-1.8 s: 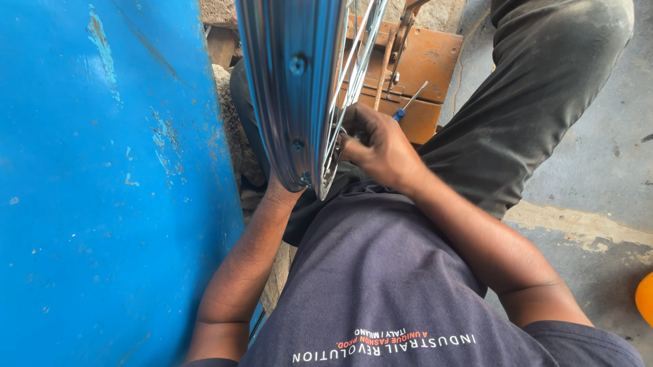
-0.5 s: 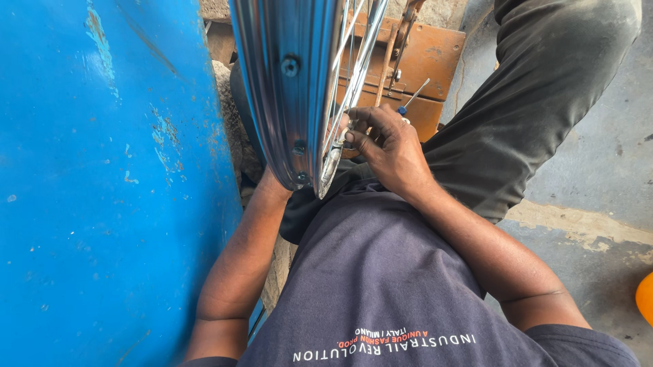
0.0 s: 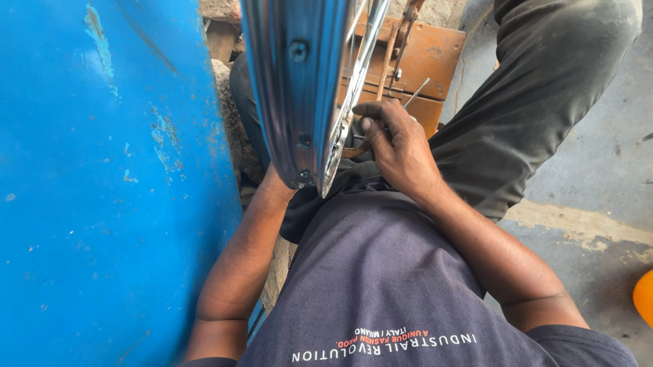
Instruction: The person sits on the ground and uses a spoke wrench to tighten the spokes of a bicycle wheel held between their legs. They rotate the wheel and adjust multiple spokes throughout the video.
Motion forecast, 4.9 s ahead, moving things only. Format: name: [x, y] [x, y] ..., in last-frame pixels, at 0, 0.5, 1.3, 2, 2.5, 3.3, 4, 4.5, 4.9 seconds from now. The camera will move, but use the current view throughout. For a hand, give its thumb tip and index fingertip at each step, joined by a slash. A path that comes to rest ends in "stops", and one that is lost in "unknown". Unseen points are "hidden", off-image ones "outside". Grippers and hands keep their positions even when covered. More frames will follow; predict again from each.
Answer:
chrome spoked bicycle wheel: [309, 82] [318, 80] [318, 85] [316, 84] [311, 83] [307, 86] [298, 83] [313, 84] [323, 86]
round metal spoke wrench: [354, 122] [347, 132] [350, 130] [359, 116] [344, 131] [342, 131] [342, 125] [341, 132] [362, 114]
left hand: [332, 135]/[331, 119] [335, 140]/[326, 118] [344, 143]/[337, 121] [322, 141]/[319, 121] [327, 143]/[320, 130] [331, 140]/[333, 122] [323, 134]/[317, 115] [334, 141]/[321, 116] [339, 151]/[324, 124]
right hand: [365, 123]/[360, 111] [353, 125]/[351, 115] [350, 130]/[349, 118] [362, 116]/[359, 105] [348, 127]/[342, 119] [348, 136]/[352, 121] [344, 117]/[348, 104] [340, 132]/[331, 115] [361, 109]/[363, 102]

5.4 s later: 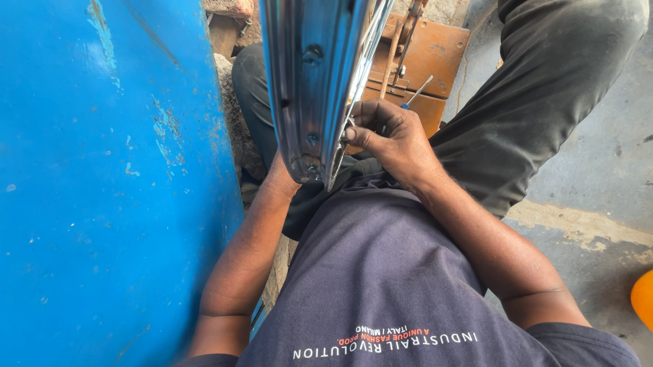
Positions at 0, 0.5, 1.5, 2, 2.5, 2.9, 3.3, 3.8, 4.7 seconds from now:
chrome spoked bicycle wheel: [320, 82] [312, 81] [319, 82] [312, 81] [308, 82] [304, 80] [299, 79] [305, 79] [309, 82]
round metal spoke wrench: [348, 131] [345, 140] [356, 113] [345, 127] [344, 130] [341, 134] [337, 133] [355, 110] [349, 130]
left hand: [326, 133]/[327, 121] [321, 132]/[329, 115] [335, 151]/[323, 126] [335, 136]/[331, 123] [326, 140]/[330, 122] [314, 126]/[317, 109] [322, 140]/[318, 123] [327, 146]/[317, 127] [321, 130]/[318, 118]
right hand: [350, 134]/[350, 118] [354, 147]/[355, 122] [358, 112]/[355, 103] [344, 125]/[347, 115] [341, 127]/[352, 114] [343, 134]/[343, 117] [339, 131]/[349, 110] [355, 112]/[354, 100] [356, 130]/[354, 120]

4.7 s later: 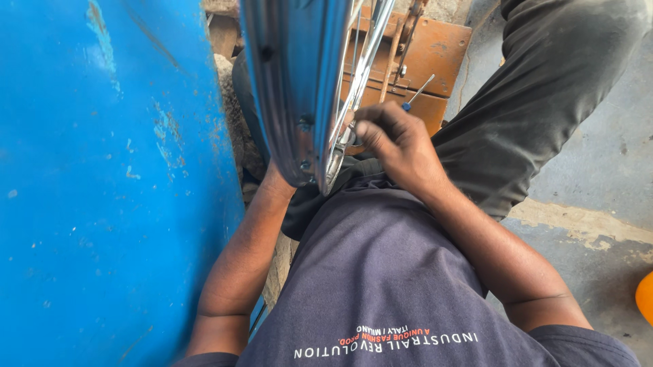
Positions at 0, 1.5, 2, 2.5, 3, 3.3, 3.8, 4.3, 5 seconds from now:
left hand: [323, 129]/[319, 117] [336, 144]/[325, 128] [334, 139]/[322, 118] [330, 135]/[325, 123] [335, 134]/[326, 114] [328, 139]/[326, 121] [335, 127]/[332, 122] [339, 129]/[331, 126] [326, 125]/[322, 115]
right hand: [357, 130]/[355, 120] [346, 136]/[336, 128] [355, 128]/[353, 117] [347, 132]/[343, 120] [349, 136]/[351, 121] [352, 122]/[352, 112] [347, 127]/[350, 114] [350, 128]/[349, 116] [347, 126]/[343, 118]

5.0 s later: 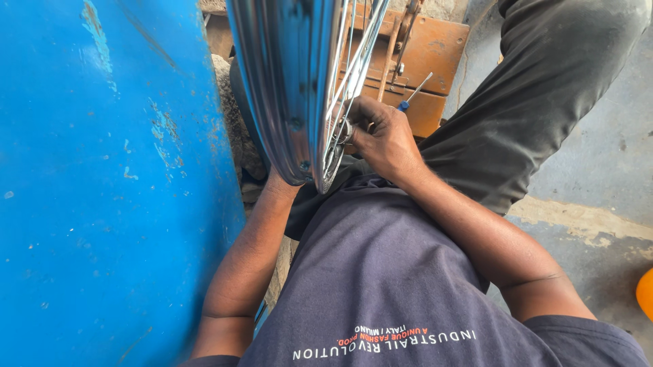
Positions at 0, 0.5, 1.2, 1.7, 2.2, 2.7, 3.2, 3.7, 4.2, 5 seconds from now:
left hand: [325, 125]/[320, 115] [324, 127]/[319, 116] [333, 128]/[325, 119] [329, 135]/[326, 125] [327, 134]/[323, 122] [327, 131]/[325, 118] [344, 145]/[338, 121] [324, 140]/[330, 122] [332, 122]/[331, 105] [331, 134]/[326, 115]
right hand: [346, 126]/[341, 117] [347, 140]/[350, 119] [347, 138]/[349, 120] [349, 119]/[353, 110] [340, 131]/[333, 120] [355, 123]/[355, 107] [340, 143]/[346, 117] [356, 132]/[366, 120] [348, 137]/[350, 121] [344, 116]/[351, 109]

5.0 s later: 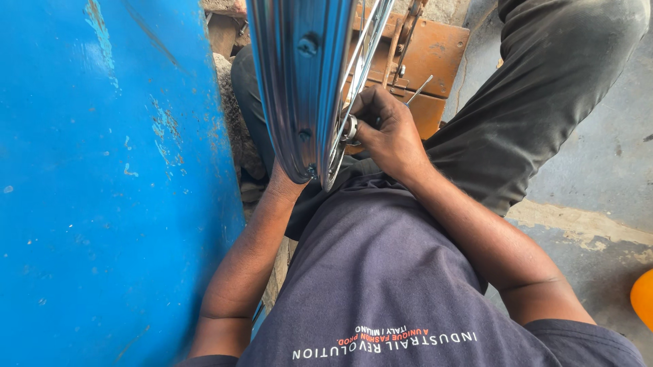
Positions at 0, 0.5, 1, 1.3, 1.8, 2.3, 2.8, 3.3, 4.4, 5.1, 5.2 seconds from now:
chrome spoked bicycle wheel: [314, 82] [312, 83] [297, 79] [301, 80] [309, 78] [314, 80] [323, 80] [314, 80] [305, 78] [322, 81] [323, 80]
round metal spoke wrench: [349, 128] [346, 126] [344, 132] [343, 125] [340, 134] [344, 129] [347, 131] [349, 125] [345, 125] [361, 113] [370, 108]
left hand: [331, 134]/[326, 116] [332, 142]/[324, 124] [318, 137]/[310, 115] [322, 137]/[312, 114] [332, 138]/[324, 115] [336, 146]/[324, 127] [339, 141]/[323, 118] [339, 131]/[333, 114] [325, 127]/[321, 123] [341, 142]/[327, 122] [330, 133]/[320, 115]
right hand: [344, 117]/[351, 110] [348, 129]/[340, 115] [346, 130]/[345, 118] [350, 119]/[349, 112] [341, 134]/[331, 115] [341, 126]/[350, 112] [343, 131]/[335, 115] [356, 124]/[352, 110] [351, 124]/[356, 114] [364, 117]/[363, 107] [367, 107]/[362, 97]

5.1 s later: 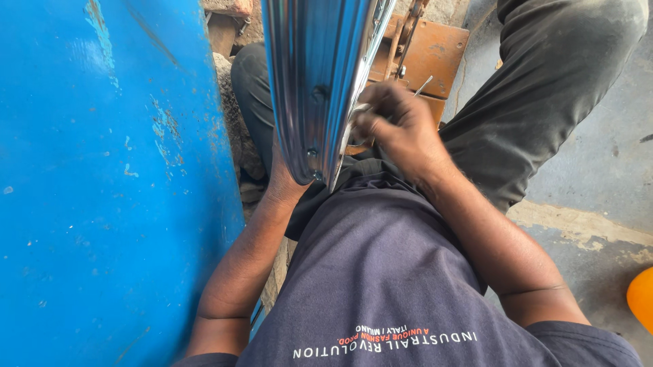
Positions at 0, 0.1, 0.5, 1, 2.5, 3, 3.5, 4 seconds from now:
chrome spoked bicycle wheel: [321, 82] [322, 81] [318, 81] [318, 82] [305, 79] [309, 81] [306, 78] [298, 78]
round metal spoke wrench: [360, 113] [370, 108] [354, 118] [350, 125] [339, 130] [360, 111] [344, 131] [346, 137]
left hand: [340, 142]/[327, 122] [330, 133]/[320, 116] [334, 131]/[317, 109] [331, 125]/[321, 110] [330, 133]/[320, 110] [321, 137]/[312, 115] [326, 124]/[321, 118] [318, 132]/[326, 117]
right hand: [364, 118]/[362, 107] [366, 108]/[361, 98] [355, 118]/[354, 102] [347, 124]/[342, 117] [336, 133]/[333, 119] [363, 109]/[363, 97] [349, 138]/[342, 118] [346, 136]/[358, 127]

